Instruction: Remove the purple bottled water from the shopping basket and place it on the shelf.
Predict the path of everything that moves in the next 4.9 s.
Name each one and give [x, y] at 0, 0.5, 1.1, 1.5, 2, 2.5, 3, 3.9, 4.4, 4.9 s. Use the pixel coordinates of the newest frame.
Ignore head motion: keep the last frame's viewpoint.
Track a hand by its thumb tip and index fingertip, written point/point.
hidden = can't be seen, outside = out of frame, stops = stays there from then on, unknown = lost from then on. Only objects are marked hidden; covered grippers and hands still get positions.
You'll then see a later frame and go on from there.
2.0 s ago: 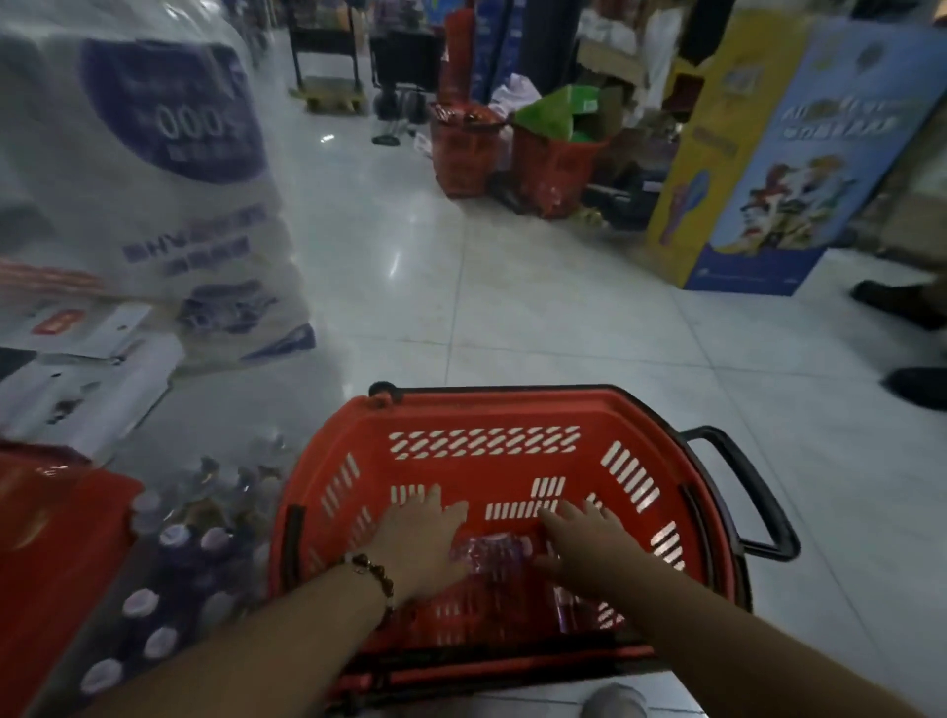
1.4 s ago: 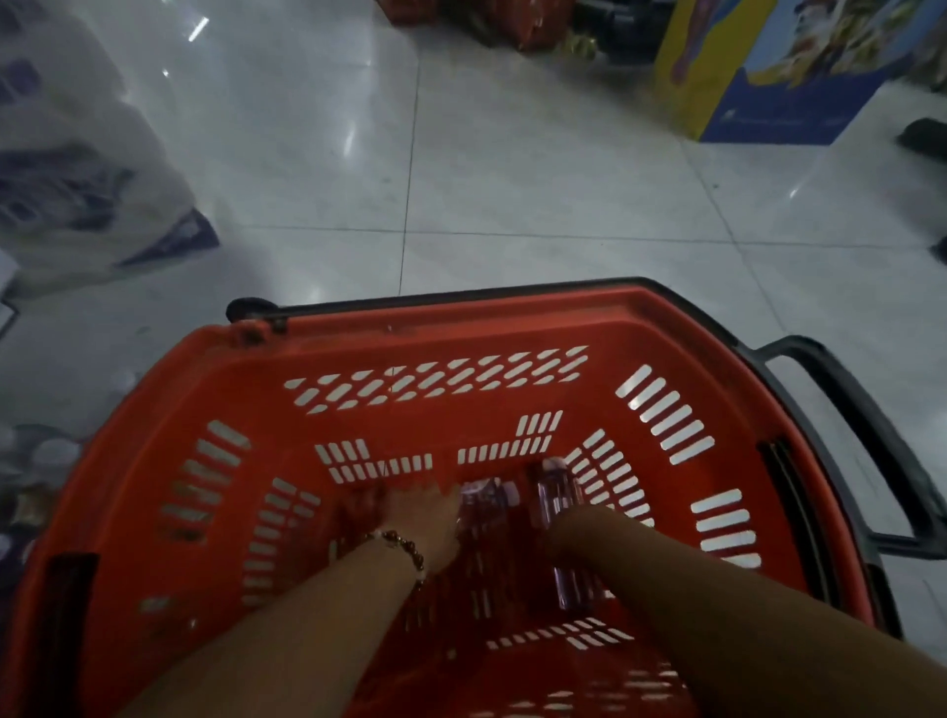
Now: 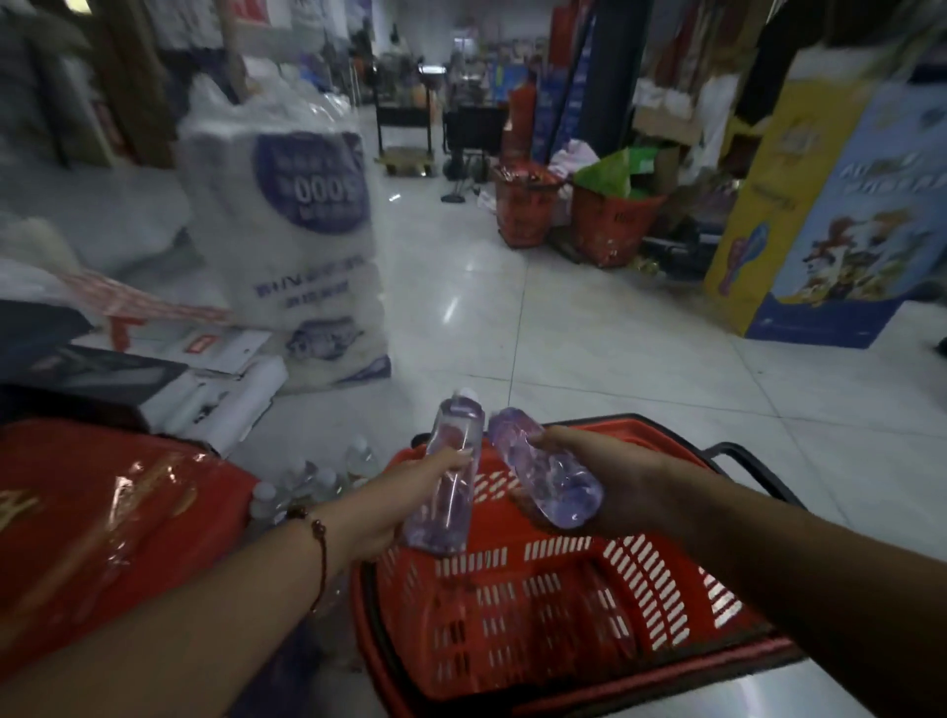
purple water bottle: [545, 468] [209, 512] outside outside outside outside outside stops
purple water bottle: [448, 474] [136, 456] outside hidden outside outside outside outside outside outside
left hand: [475, 459]/[473, 486] [162, 411]/[238, 446] outside unknown
right hand: [527, 461]/[522, 437] [215, 478]/[194, 517] outside outside outside outside outside outside outside outside

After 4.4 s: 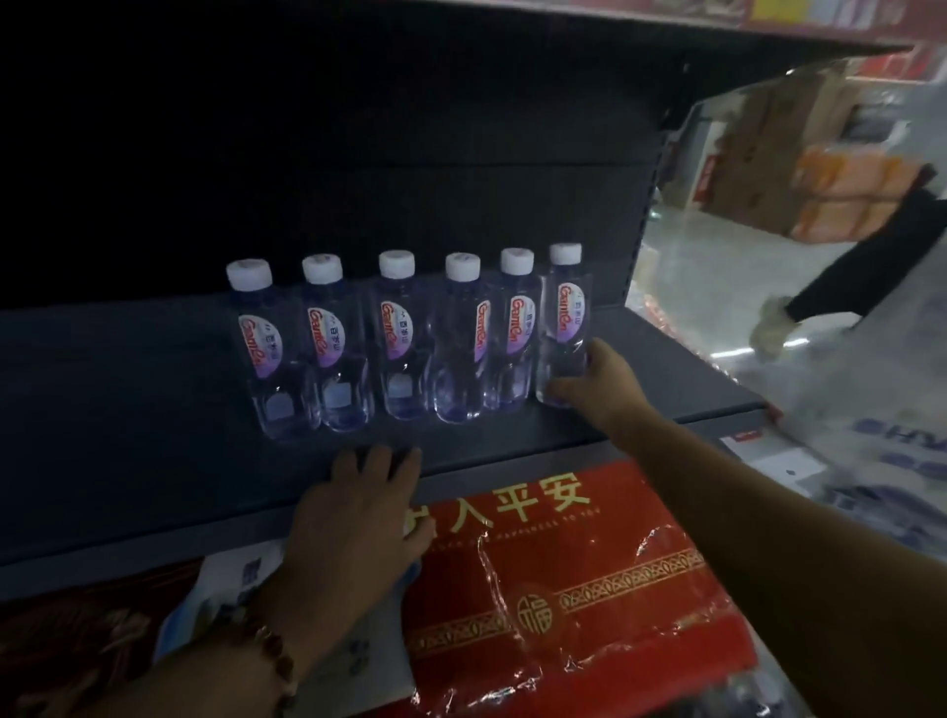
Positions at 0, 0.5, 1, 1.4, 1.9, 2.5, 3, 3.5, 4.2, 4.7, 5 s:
left hand: [413, 556]/[393, 482] [439, 515]/[417, 431] outside/[477, 695] outside outside outside outside outside/[114, 696] outside outside outside
right hand: [549, 394]/[563, 362] [538, 400]/[566, 377] outside/[581, 664] outside outside outside outside outside outside outside outside

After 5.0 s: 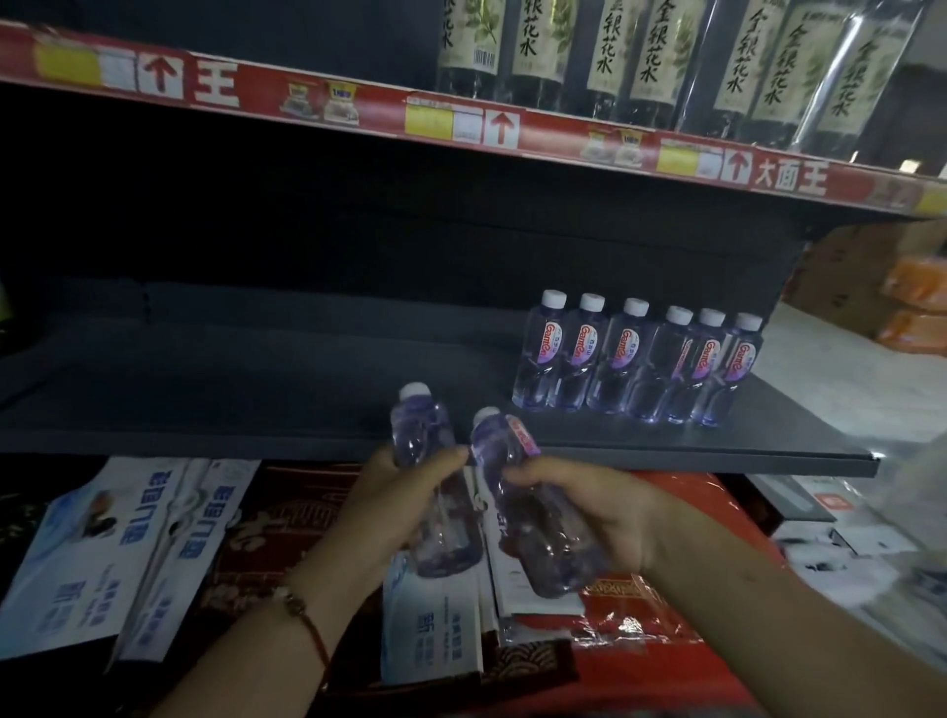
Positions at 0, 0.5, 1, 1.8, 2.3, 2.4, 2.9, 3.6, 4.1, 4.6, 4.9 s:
purple water bottle: [530, 503] [496, 370] [493, 360] [503, 344] stops
purple water bottle: [434, 481] [418, 437] [436, 423] [459, 413] [435, 423] [424, 423] [446, 356] stops
left hand: [472, 453]/[465, 456] [457, 423]/[440, 406] [475, 411]/[453, 383] [489, 413]/[463, 377] [454, 424]/[438, 389] [440, 426]/[426, 386] [404, 465]/[382, 410] [428, 478]/[414, 418] [459, 522]/[452, 460] [540, 714]/[554, 653] outside
right hand: [496, 475]/[487, 501] [476, 392]/[487, 362] [473, 412]/[484, 385] [491, 377]/[496, 377] [444, 467]/[430, 440] [434, 475]/[423, 443] [423, 403]/[445, 372] [428, 400]/[461, 379] [448, 423]/[468, 394] outside/[628, 695] outside

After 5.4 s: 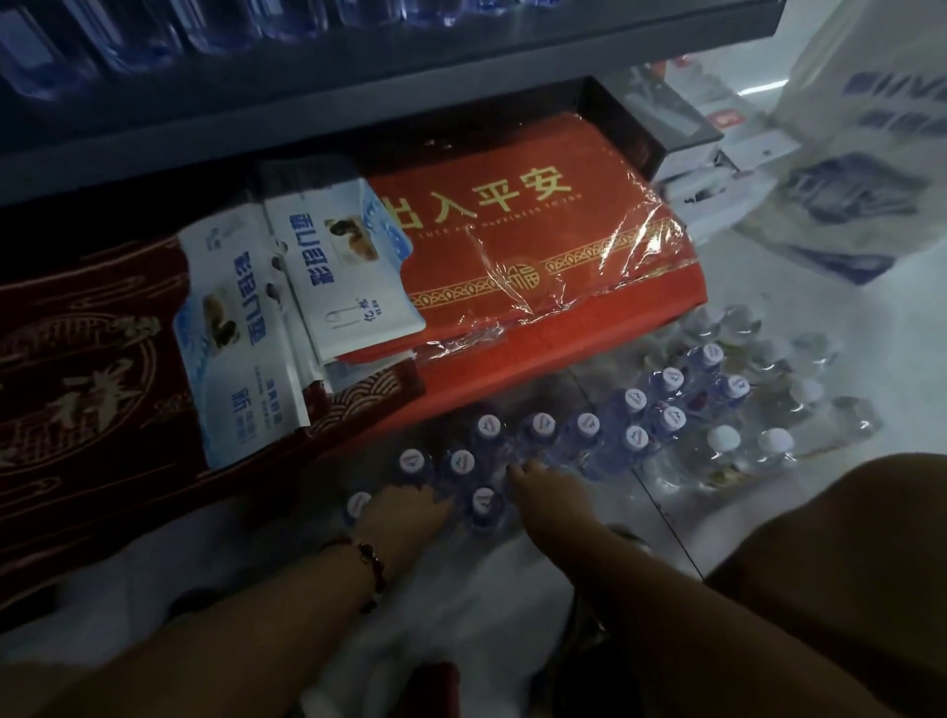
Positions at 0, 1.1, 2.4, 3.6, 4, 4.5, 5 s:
purple water bottle: [525, 500] [358, 177] [206, 264] outside outside outside outside
purple water bottle: [407, 536] [127, 300] [82, 278] outside outside outside outside
left hand: [408, 580]/[427, 539] outside outside outside outside outside outside
right hand: [533, 546]/[529, 507] outside [150, 183]/[177, 251] outside outside outside outside

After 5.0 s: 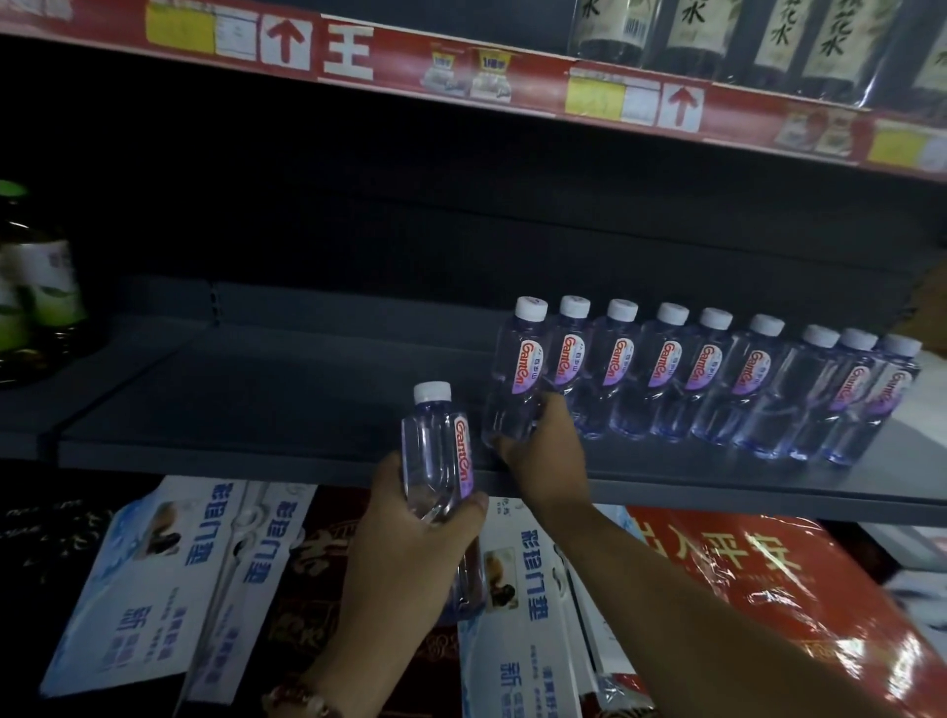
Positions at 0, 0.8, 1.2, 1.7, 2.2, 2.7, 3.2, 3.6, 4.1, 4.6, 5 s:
purple water bottle: [516, 373] [516, 365] [524, 338] stops
purple water bottle: [442, 499] [457, 496] [472, 504] [504, 460] [515, 387] [513, 377] [504, 370] stops
left hand: [486, 493]/[452, 462] [501, 497]/[462, 462] [520, 514]/[476, 474] [532, 489]/[524, 446] [507, 526]/[493, 484] [521, 561]/[505, 536] outside/[616, 654] outside outside outside outside/[814, 702]
right hand: [491, 435]/[522, 401] [495, 422]/[529, 404] [514, 537]/[493, 525] [516, 529]/[517, 499] [492, 434]/[527, 409] [491, 430]/[526, 401] outside/[703, 659] outside outside outside outside

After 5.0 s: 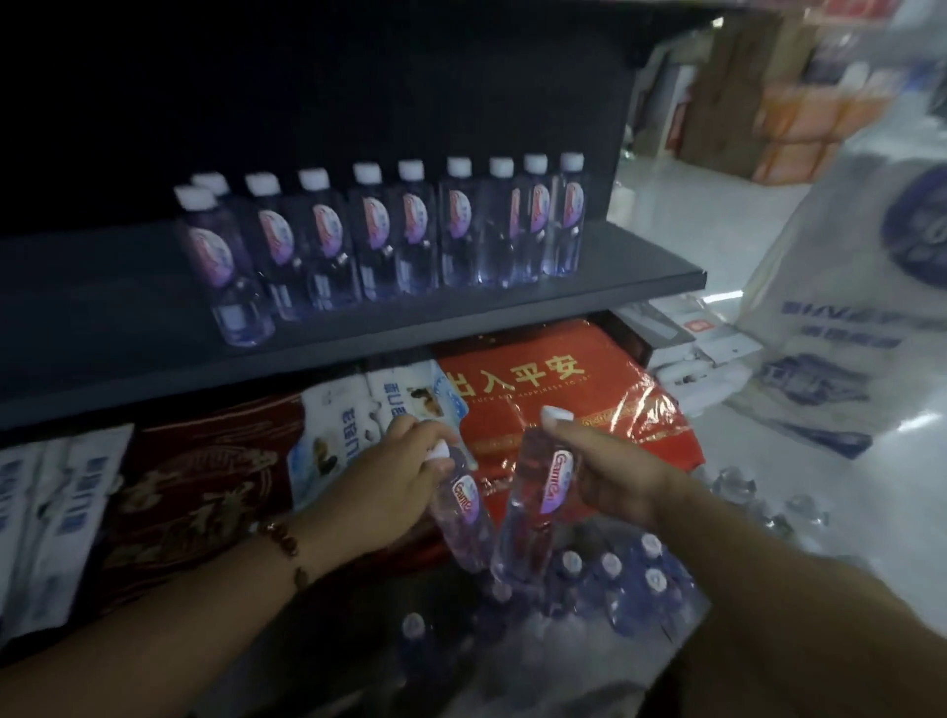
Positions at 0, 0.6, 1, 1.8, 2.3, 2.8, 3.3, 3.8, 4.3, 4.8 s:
purple water bottle: [536, 499] [413, 459] [392, 456] [379, 404] [294, 273] [273, 264] [277, 264] [260, 255] stops
purple water bottle: [460, 506] [344, 444] [344, 452] [297, 421] [226, 372] [211, 364] [221, 365] [262, 363] [354, 292] [332, 261]
left hand: [449, 450]/[461, 437] [322, 335]/[337, 335] [321, 335]/[333, 373] [314, 360]/[327, 373] [258, 345]/[224, 314] [235, 336]/[200, 303] [249, 340]/[205, 300] [293, 336]/[257, 304] [331, 366]/[325, 326] [331, 397]/[324, 372]
right hand: [530, 424]/[525, 455] [400, 400]/[397, 423] [383, 380]/[349, 433] [355, 385]/[360, 404] [277, 308]/[290, 277] [267, 305]/[281, 274] [275, 329]/[282, 286] [258, 428]/[251, 361] [346, 345]/[356, 318] [315, 306]/[332, 275]

